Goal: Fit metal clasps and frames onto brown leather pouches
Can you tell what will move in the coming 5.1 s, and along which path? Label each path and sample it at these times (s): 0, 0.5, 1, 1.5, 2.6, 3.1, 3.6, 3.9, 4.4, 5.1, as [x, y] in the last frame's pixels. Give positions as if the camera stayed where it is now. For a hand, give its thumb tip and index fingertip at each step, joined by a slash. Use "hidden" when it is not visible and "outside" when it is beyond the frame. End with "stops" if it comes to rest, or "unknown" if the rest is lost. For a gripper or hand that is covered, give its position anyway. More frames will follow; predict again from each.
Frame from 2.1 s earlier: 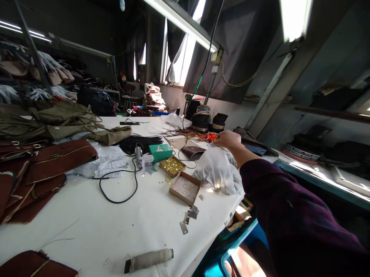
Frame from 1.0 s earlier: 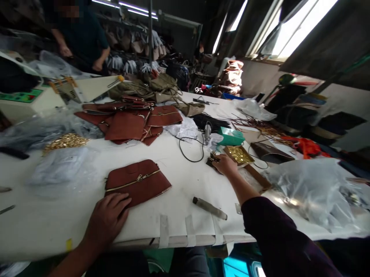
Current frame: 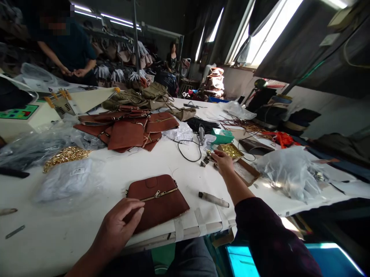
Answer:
brown leather zip pouch: [157, 202] [157, 202] [157, 202] [157, 202] [157, 202] [157, 202] [157, 202] [157, 202] [151, 201] [150, 215]
brass lock clasp: [213, 156] [168, 230] [189, 249] [179, 236] [172, 229] [171, 214] [177, 234] [182, 250] [174, 210] [170, 209]
left hand: [141, 209]/[144, 206] [165, 236]/[164, 214] [190, 252]/[180, 239] [179, 233]/[169, 224] [153, 207]/[151, 196] [170, 210]/[170, 207] [172, 228]/[175, 230] [174, 243]/[180, 247] [146, 189]/[142, 180] [144, 197]/[143, 195]
right hand: [209, 152]/[213, 152] [173, 223]/[171, 207] [197, 234]/[192, 228] [189, 254]/[180, 238] [172, 231]/[173, 229] [173, 217]/[173, 218] [179, 237]/[179, 239] [186, 257]/[184, 257] [174, 210]/[174, 213] [170, 211]/[170, 213]

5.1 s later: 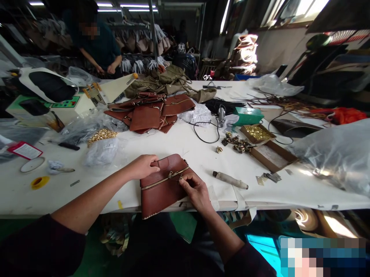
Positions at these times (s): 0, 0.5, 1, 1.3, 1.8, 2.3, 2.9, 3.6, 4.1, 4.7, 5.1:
brown leather zip pouch: [164, 185] [165, 204] [171, 210] [174, 215] [176, 220] [177, 219] [174, 222] [175, 235] [177, 234] stops
brass lock clasp: [181, 179] [176, 186] [182, 195] [183, 202] [188, 207] [189, 206] [190, 198] [195, 199] [196, 200] [192, 208] [190, 208]
left hand: [159, 169]/[158, 167] [166, 194]/[169, 188] [172, 205]/[179, 196] [173, 209]/[185, 203] [176, 212]/[191, 199] [178, 214]/[194, 202] [180, 210]/[185, 198] [188, 213]/[189, 205] [187, 214]/[191, 208] [184, 220]/[189, 215] [181, 223]/[191, 206]
right hand: [180, 180]/[181, 183] [175, 188]/[176, 192] [182, 198]/[183, 201] [183, 207]/[184, 210] [187, 213]/[190, 216] [189, 213]/[192, 216] [184, 207]/[191, 206] [189, 208]/[196, 207] [191, 208]/[196, 209] [184, 215]/[196, 214] [179, 215]/[192, 214]

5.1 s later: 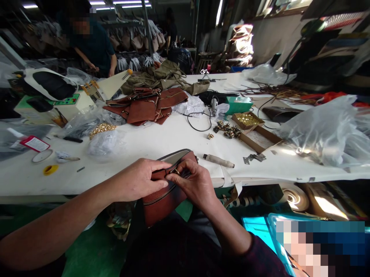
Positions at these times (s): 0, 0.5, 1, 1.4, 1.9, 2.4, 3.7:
brown leather zip pouch: [165, 192] [160, 195] [156, 199] [153, 199] [156, 198] [153, 155] [166, 173]
brass lock clasp: [175, 172] [166, 177] [161, 171] [161, 169] [160, 165] [153, 163] hidden
left hand: [167, 183]/[177, 172] [163, 177]/[169, 172] [159, 173]/[161, 173] [155, 179]/[166, 173] [157, 175]/[166, 168] [147, 173]/[155, 158] [178, 211]/[182, 192]
right hand: [166, 176]/[177, 177] [170, 174]/[169, 169] [164, 168]/[170, 169] [159, 169]/[164, 176] [160, 168]/[164, 178] [147, 171]/[152, 164] [185, 187]/[187, 189]

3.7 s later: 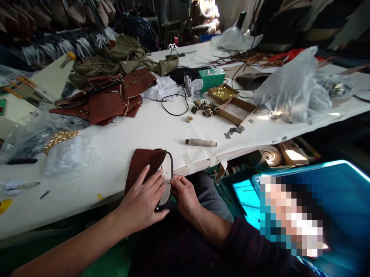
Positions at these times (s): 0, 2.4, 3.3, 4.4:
brown leather zip pouch: [147, 171] [152, 179] [145, 179] [145, 177]

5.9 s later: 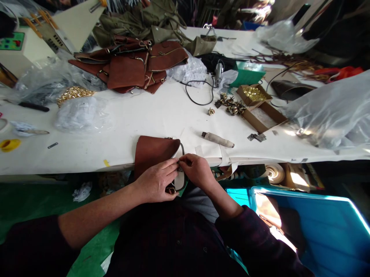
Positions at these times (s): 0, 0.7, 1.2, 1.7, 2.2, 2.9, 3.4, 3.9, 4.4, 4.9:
brown leather zip pouch: [157, 156] [157, 157] [156, 155] [155, 155] [153, 156] [155, 159] [197, 205] [188, 176] [191, 171] [188, 180]
tape-wrapped metal tool: [218, 139] [217, 139] [186, 147] [181, 154] [177, 159] [190, 184] [195, 164] [171, 150] [171, 146] [175, 142]
small metal backing plate: [179, 163] [180, 166] [178, 165] [177, 167] [174, 169] [179, 167] [176, 167] [172, 166] [173, 161] hidden
left hand: [178, 190]/[179, 175] [177, 189]/[182, 171] [177, 188]/[181, 171] [176, 187]/[180, 170] [176, 187]/[179, 169] [180, 197]/[178, 184] [180, 182]/[174, 182] [175, 173]/[182, 176] [185, 173]/[182, 169] [185, 172]/[183, 169]
right hand: [182, 163]/[179, 162] [206, 138]/[210, 132] [188, 125]/[188, 141] [172, 140]/[179, 152] [171, 147]/[179, 157] [178, 183]/[182, 185] [206, 180]/[201, 176] [174, 167]/[176, 158] [175, 155]/[173, 151] [169, 129]/[174, 133]

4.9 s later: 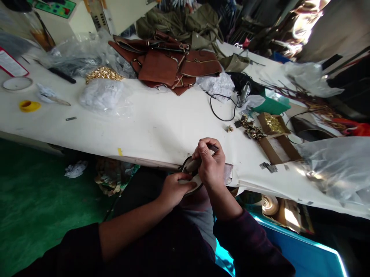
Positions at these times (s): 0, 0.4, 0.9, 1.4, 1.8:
tape-wrapped metal tool: [203, 154] [202, 154] [205, 155] [200, 161] [194, 170]
left hand: [197, 184]/[193, 179] [197, 183]/[193, 179] [196, 183]/[193, 179] [195, 193]/[193, 179] [193, 190]/[190, 181]
right hand: [203, 141]/[203, 144] [201, 140]/[201, 152] [203, 140]/[204, 153] [198, 147]/[200, 159] [192, 154]/[195, 167]

